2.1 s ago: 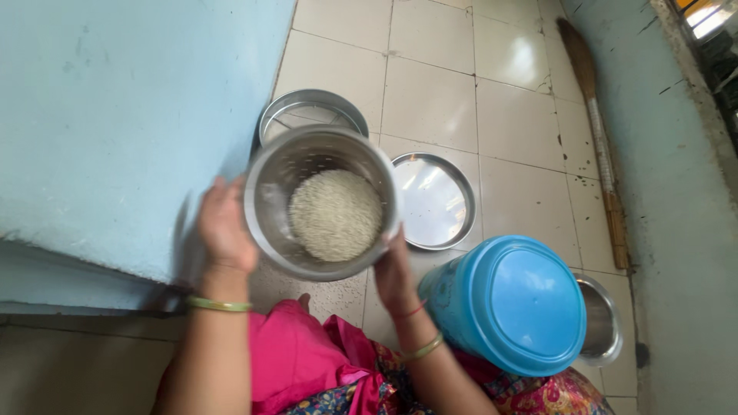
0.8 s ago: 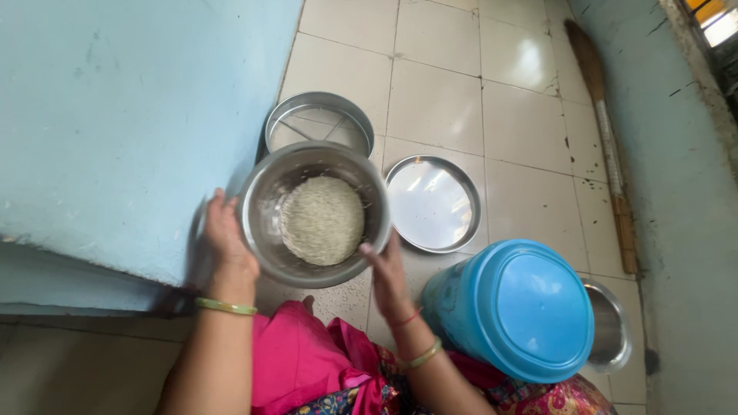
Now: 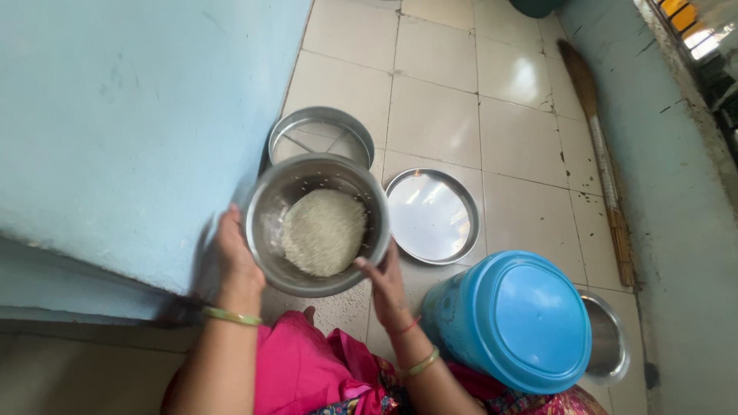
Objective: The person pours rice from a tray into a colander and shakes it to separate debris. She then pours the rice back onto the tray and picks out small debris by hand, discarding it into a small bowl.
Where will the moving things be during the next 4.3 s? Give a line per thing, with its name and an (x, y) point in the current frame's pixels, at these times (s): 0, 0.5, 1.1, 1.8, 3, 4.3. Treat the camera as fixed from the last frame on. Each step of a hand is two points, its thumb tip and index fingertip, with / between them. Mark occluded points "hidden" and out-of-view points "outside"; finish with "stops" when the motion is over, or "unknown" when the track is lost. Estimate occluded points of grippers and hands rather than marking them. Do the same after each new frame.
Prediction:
steel colander bowl: (317, 225) (332, 240) (355, 313) (406, 313) (622, 215) (555, 235)
round steel tray: (431, 216) (431, 216) (431, 216) (431, 216) (431, 216) (426, 146)
left hand: (231, 205)/(261, 198) (231, 220)/(266, 216) (301, 279)/(302, 256) (290, 250)/(318, 243) (439, 240)/(423, 238) (360, 147)/(395, 110)
right hand: (360, 264)/(376, 228) (370, 283)/(394, 247) (383, 332)/(396, 297) (444, 359)/(438, 338) (603, 269)/(600, 261) (554, 280)/(543, 271)

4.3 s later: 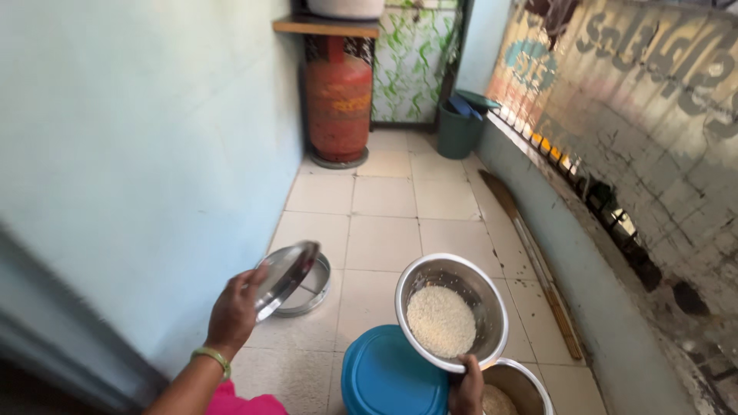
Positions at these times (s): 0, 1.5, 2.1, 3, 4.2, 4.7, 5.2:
steel colander bowl: (451, 312) (414, 288) (386, 309) (370, 344) (262, 350) (247, 356) (254, 374)
round steel tray: (284, 280) (371, 400) (374, 401) outside outside outside outside
left hand: (244, 291)/(261, 261) (316, 370)/(319, 337) (318, 371)/(321, 340) (310, 345)/(310, 321) (254, 375)/(263, 385) (262, 367)/(270, 381) (309, 374)/(313, 350)
right hand: (460, 354)/(452, 347) (449, 328)/(453, 307) (439, 349)/(430, 311) (426, 413)/(432, 321) (459, 384)/(457, 367) outside/(434, 403) (418, 411)/(417, 413)

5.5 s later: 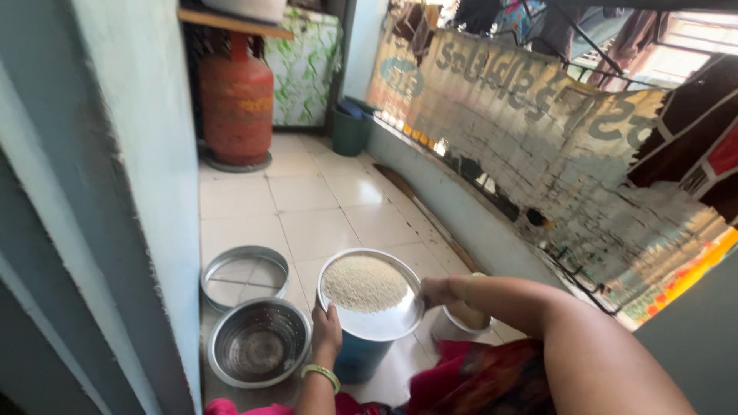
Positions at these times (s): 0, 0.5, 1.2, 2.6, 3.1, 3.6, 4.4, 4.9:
round steel tray: (370, 294) (357, 286) (363, 276) (363, 289) (363, 289) (359, 298) (369, 302) (366, 291)
left hand: (331, 301)/(321, 288) (328, 300)/(314, 285) (322, 306)/(316, 293) (290, 300)/(297, 288) (287, 310)/(297, 301) (298, 291)/(309, 283) (321, 288)/(320, 279) (322, 294)/(322, 267)
right hand: (413, 313)/(409, 312) (400, 292)/(399, 297) (406, 278)/(406, 273) unknown

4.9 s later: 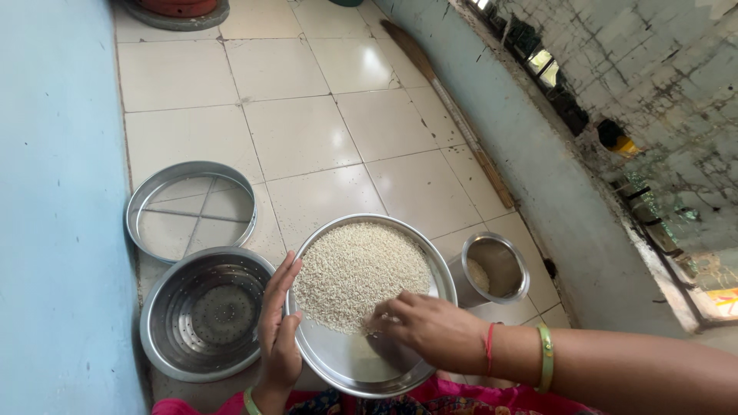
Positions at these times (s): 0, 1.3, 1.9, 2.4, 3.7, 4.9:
right hand: (407, 341)/(370, 328) (417, 346)/(391, 340) (410, 356)/(380, 335) (401, 366)/(380, 359) (383, 354)/(362, 351) (481, 259)/(480, 253)

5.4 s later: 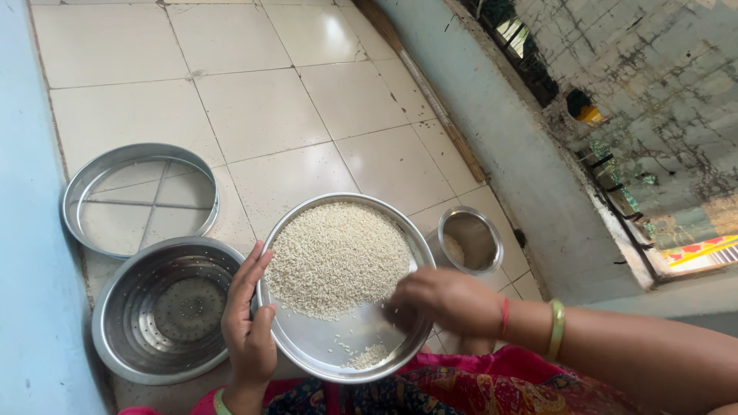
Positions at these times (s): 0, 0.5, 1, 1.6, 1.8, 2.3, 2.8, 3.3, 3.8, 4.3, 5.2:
right hand: (412, 301)/(394, 292) (397, 326)/(371, 307) (416, 304)/(400, 294) (408, 312)/(401, 305) (406, 309)/(402, 302) (396, 335)/(387, 332) (398, 316)/(393, 309) (391, 325)/(395, 317) (472, 235)/(470, 229) (423, 267)/(419, 260) (383, 317)/(381, 308)

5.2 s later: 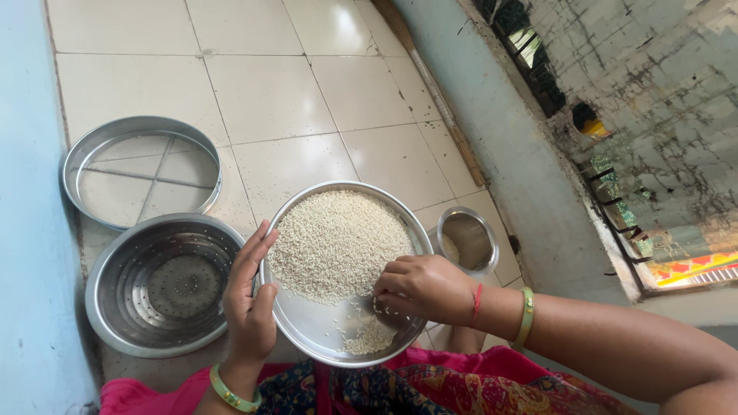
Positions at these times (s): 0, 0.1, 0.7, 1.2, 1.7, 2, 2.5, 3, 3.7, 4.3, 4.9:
right hand: (383, 301)/(381, 293) (382, 303)/(380, 294) (389, 287)/(393, 284) (472, 220)/(467, 215) (417, 260)/(408, 258) (396, 320)/(389, 329) (382, 335)/(368, 339) (357, 348)/(354, 342) (359, 342)/(359, 332) (424, 263)/(414, 254) (437, 263)/(433, 253)

